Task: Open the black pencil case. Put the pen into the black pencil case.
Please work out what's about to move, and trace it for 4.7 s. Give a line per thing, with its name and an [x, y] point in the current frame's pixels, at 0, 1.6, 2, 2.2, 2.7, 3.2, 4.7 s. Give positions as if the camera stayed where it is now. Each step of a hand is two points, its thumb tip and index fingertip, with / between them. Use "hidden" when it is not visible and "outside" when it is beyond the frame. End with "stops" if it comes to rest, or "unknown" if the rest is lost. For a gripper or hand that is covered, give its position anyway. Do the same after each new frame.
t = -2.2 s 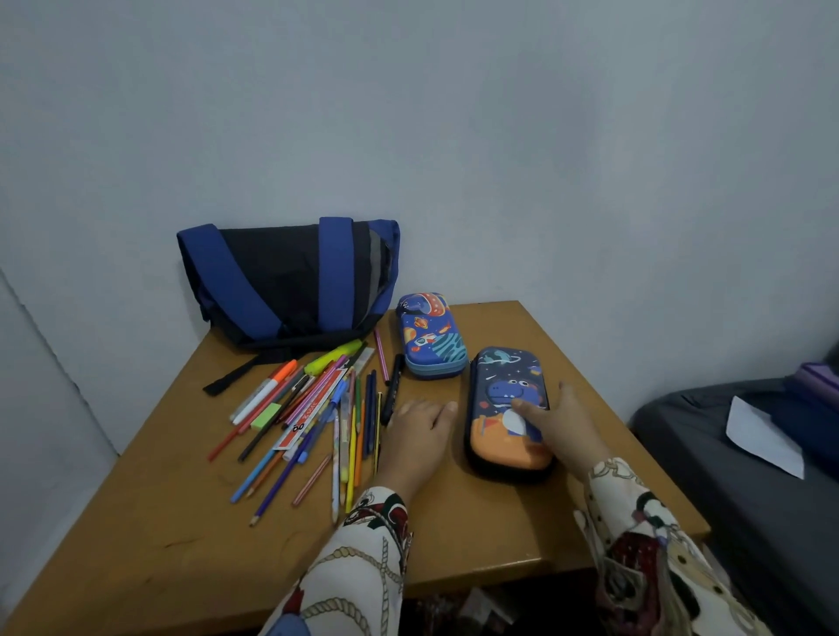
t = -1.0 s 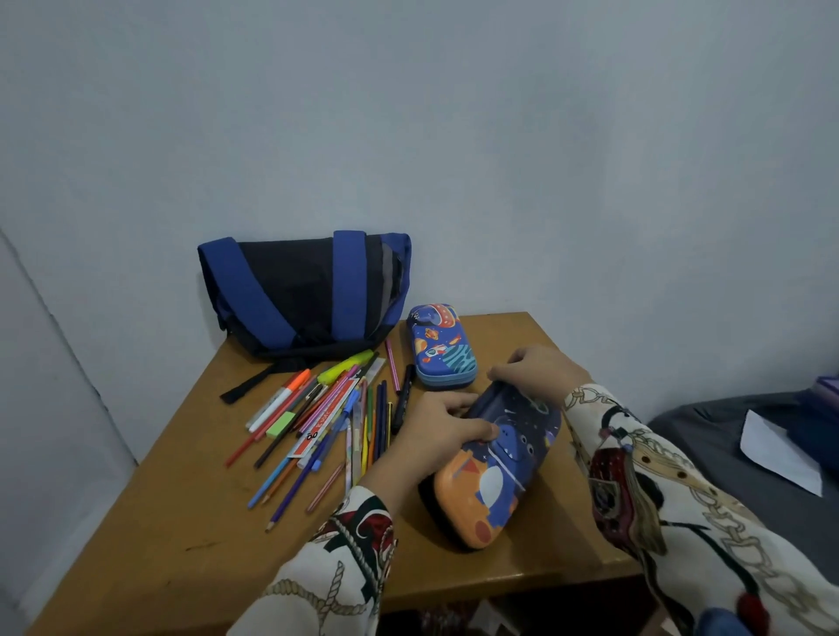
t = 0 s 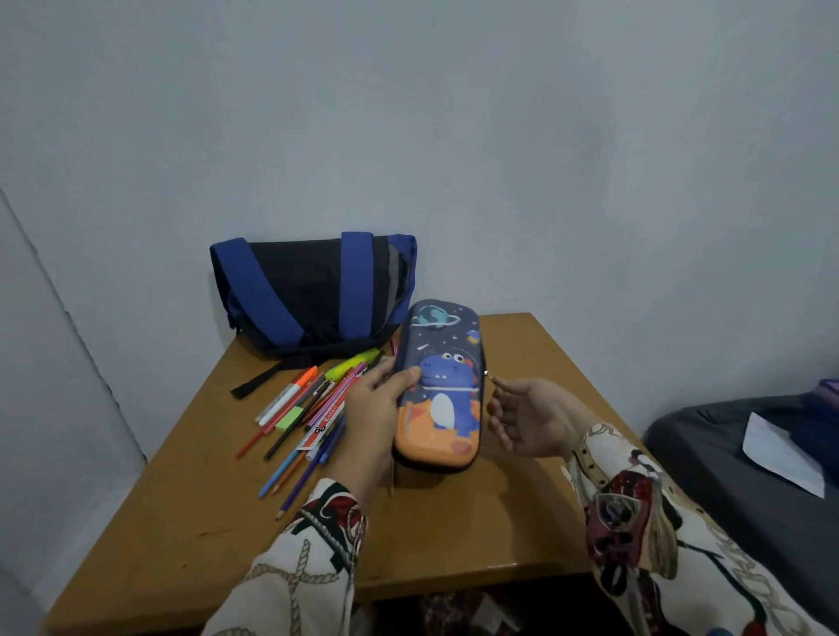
black dinosaur pencil case: [440, 386] [504, 410] [521, 421] [512, 423] [496, 429] [519, 450] [522, 458]
black and yellow striped pencil: [402, 426] [402, 426] [402, 426] [402, 426] [402, 426] [402, 426] [459, 451]
left hand: [418, 371]/[403, 358] [472, 398]/[474, 400] [551, 374]/[496, 388] [550, 398]/[514, 398] [458, 389]/[472, 402] [432, 422]/[436, 410] [462, 433]/[451, 457]
right hand: [487, 386]/[499, 400] [535, 392]/[499, 404] unknown

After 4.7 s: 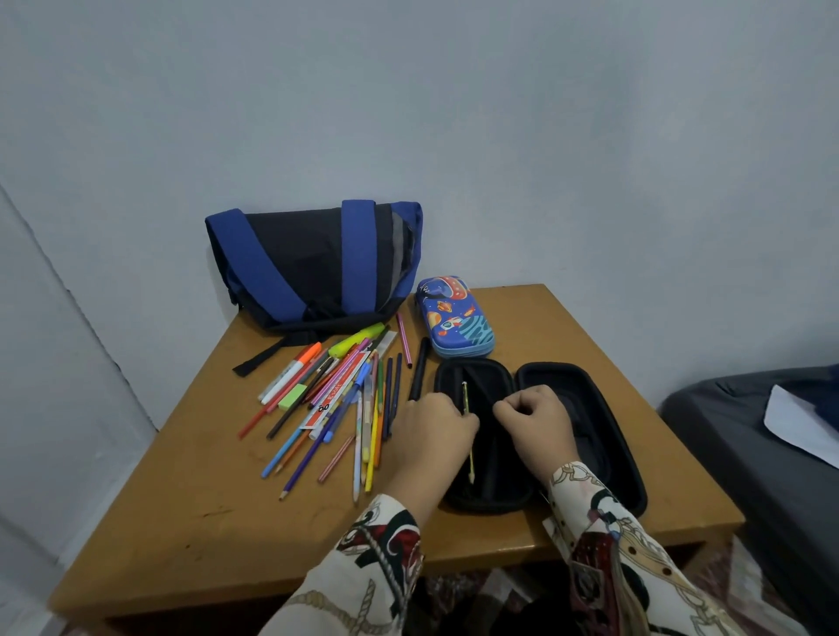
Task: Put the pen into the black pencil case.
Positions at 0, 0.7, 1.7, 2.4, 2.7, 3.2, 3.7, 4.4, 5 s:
black and yellow striped pencil: [468, 431] [503, 432] stops
dark blue pencil: [396, 389] [397, 373] [472, 423] hidden hidden hidden hidden hidden hidden
navy pencil: [388, 397] [388, 397] [388, 397] [388, 397] [388, 397] [435, 395] [480, 402] [488, 412] [488, 412]
orange pencil: [379, 433] [379, 433] [379, 433] [379, 433] [379, 433] [379, 433] [379, 433] [379, 433] [383, 400]
left hand: [472, 412]/[460, 437] [401, 385]/[393, 392] [472, 418]/[467, 439] [445, 395]/[449, 392] [396, 400]/[385, 401] [433, 396]/[427, 423] [472, 415]/[481, 409] [462, 418]/[472, 403] [384, 410]/[373, 410]
right hand: [496, 406]/[504, 426] [497, 404]/[503, 423] [497, 406]/[510, 430] [499, 404]/[506, 426] [499, 404]/[512, 430] [499, 404]/[523, 433] [496, 405]/[508, 428] stops

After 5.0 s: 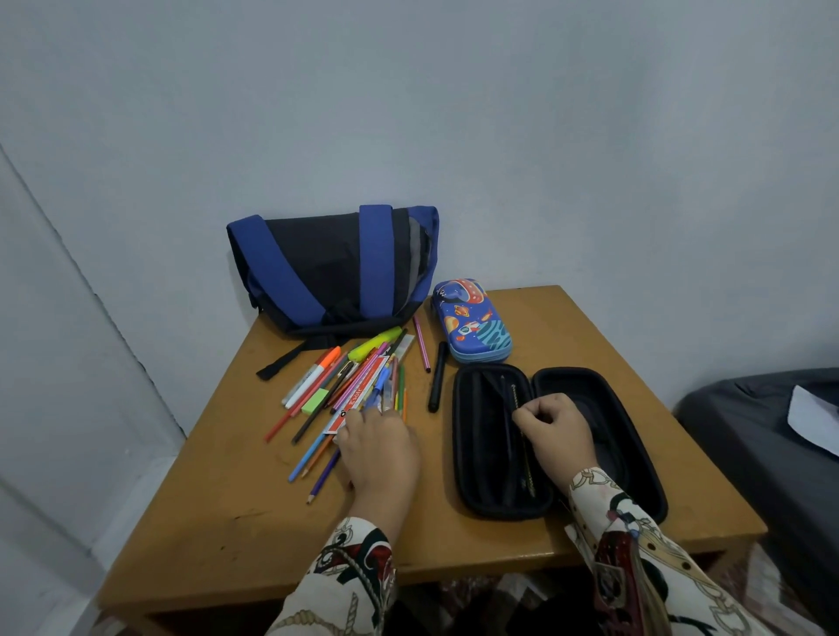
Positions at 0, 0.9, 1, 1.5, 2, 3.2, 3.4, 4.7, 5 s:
orange pencil: [404, 407] [499, 415] [504, 425] [489, 434] stops
green pencil: [400, 388] [400, 388] [400, 388] [400, 388] [403, 383] [496, 426] stops
yellow pencil: [395, 449] [395, 449] [395, 449] [395, 449] [395, 449] [395, 449] [405, 446] [493, 424] [504, 429]
left hand: [405, 416]/[394, 415] [491, 411]/[492, 418] [493, 417]/[499, 417] [405, 409]/[393, 403] [414, 399]/[397, 389] [455, 404]/[454, 396] [403, 403]/[394, 398] [495, 402]/[483, 407] [497, 411]/[499, 410]

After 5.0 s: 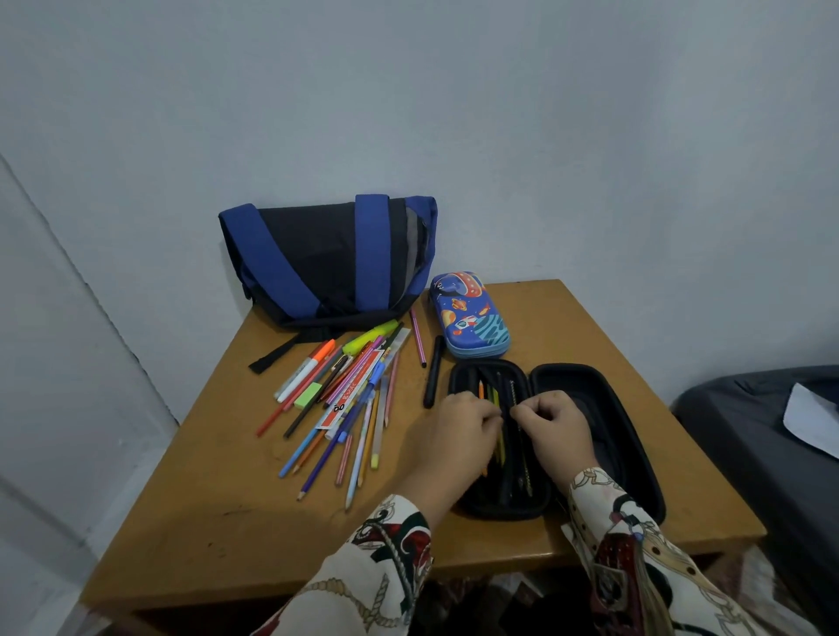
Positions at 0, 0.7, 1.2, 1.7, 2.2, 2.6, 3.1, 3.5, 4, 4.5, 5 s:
gray pen with yellow end: [379, 424] [397, 394] [404, 415] [398, 400] [508, 409] [488, 404] [524, 373] [565, 368] [584, 425] [587, 446] [603, 442]
black marker: [434, 371] [434, 371] [434, 371] [434, 371] [434, 371] [434, 371] [434, 371] [434, 371] [434, 371] [434, 371] [443, 349]
left hand: [493, 408]/[496, 406] [396, 400]/[385, 399] [398, 399]/[387, 408] [397, 394]/[388, 413] [505, 405]/[497, 421] [485, 398]/[484, 413] [514, 364]/[503, 357] [558, 363]/[549, 364] [573, 382]/[561, 374] [570, 398]/[564, 383] [433, 365]/[431, 364]
right hand: [513, 409]/[519, 425] [514, 408]/[521, 427] [516, 398]/[520, 419] [587, 415]/[580, 408] [586, 419]/[580, 416] [588, 394]/[590, 386] [593, 402]/[593, 386] [594, 404]/[593, 385] [597, 404]/[595, 386] [595, 404]/[592, 387] [606, 399]/[600, 391]

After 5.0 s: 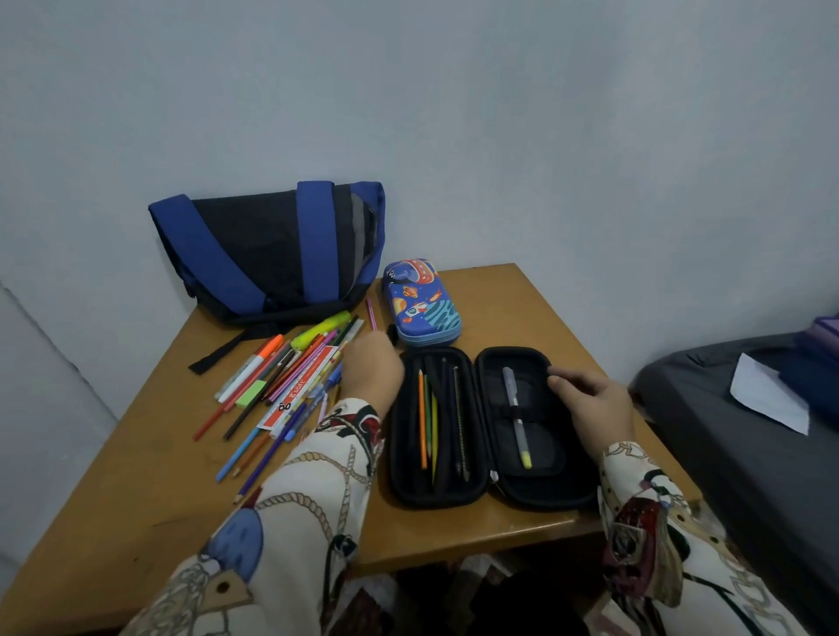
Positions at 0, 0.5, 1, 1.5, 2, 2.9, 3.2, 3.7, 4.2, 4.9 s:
black marker: [392, 337] [426, 304] [478, 322] [521, 344] [533, 360] [533, 373] [536, 377] [541, 392] [553, 391] [547, 401]
pink pencil: [363, 377] [363, 377] [363, 377] [363, 377] [363, 377] [363, 377] [363, 377] [363, 377] [363, 377] [391, 375]
left hand: [381, 355]/[381, 354] [447, 318]/[434, 315] [486, 322]/[474, 318] [526, 352]/[518, 347] [538, 360]/[526, 346] [509, 365]/[522, 352] [508, 366]/[521, 353] [512, 377]/[523, 362] [500, 348]/[505, 336] [369, 362]/[367, 361]
right hand: [552, 378]/[547, 370] [554, 389]/[543, 371] [534, 383]/[542, 362] [558, 385]/[553, 359] [559, 383]/[551, 360] [534, 386]/[535, 360] [542, 388]/[537, 359] [550, 393]/[537, 359] [534, 393]/[533, 368] [534, 392]/[533, 372]

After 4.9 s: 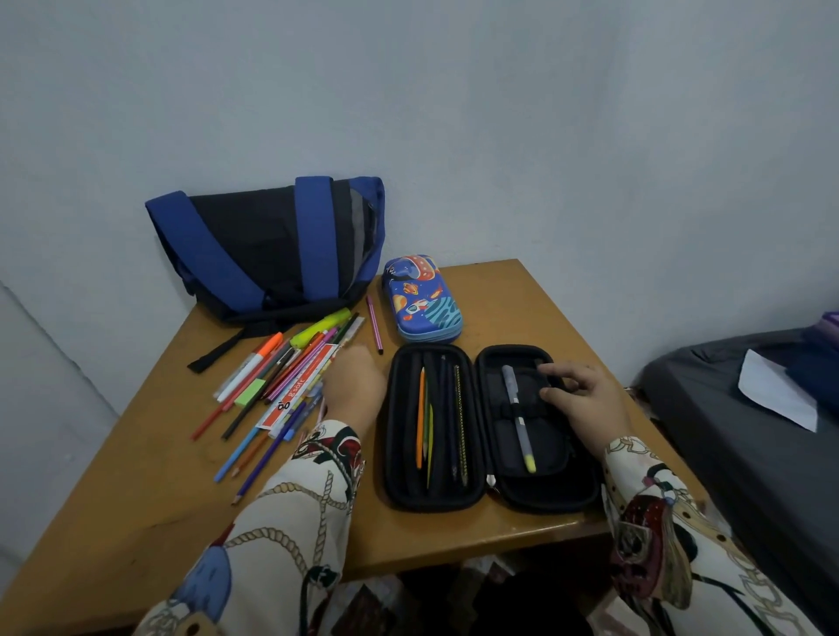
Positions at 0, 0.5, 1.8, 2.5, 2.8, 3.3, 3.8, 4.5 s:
green pencil: [426, 420] [426, 420] hidden [418, 415] [418, 409] [401, 396] [402, 409] [402, 409]
pink pencil: [390, 373] [415, 372] hidden hidden hidden [404, 414] stops
blue pen: [304, 410] [304, 410] [304, 410] [304, 410] [304, 410] [304, 410] [334, 372] [383, 325]
left hand: [369, 361]/[367, 360] [415, 368]/[418, 377] [398, 404]/[397, 395] [406, 401]/[403, 403] [401, 399]/[392, 409] [391, 389]/[388, 398] [327, 368]/[325, 364] [383, 299]/[377, 297]
right hand: [537, 390]/[536, 370] [537, 391]/[532, 372] [410, 395]/[439, 394] [446, 409]/[439, 391] [447, 407]/[437, 391] [441, 404]/[421, 394] [439, 397]/[431, 380] [531, 371]/[522, 371]

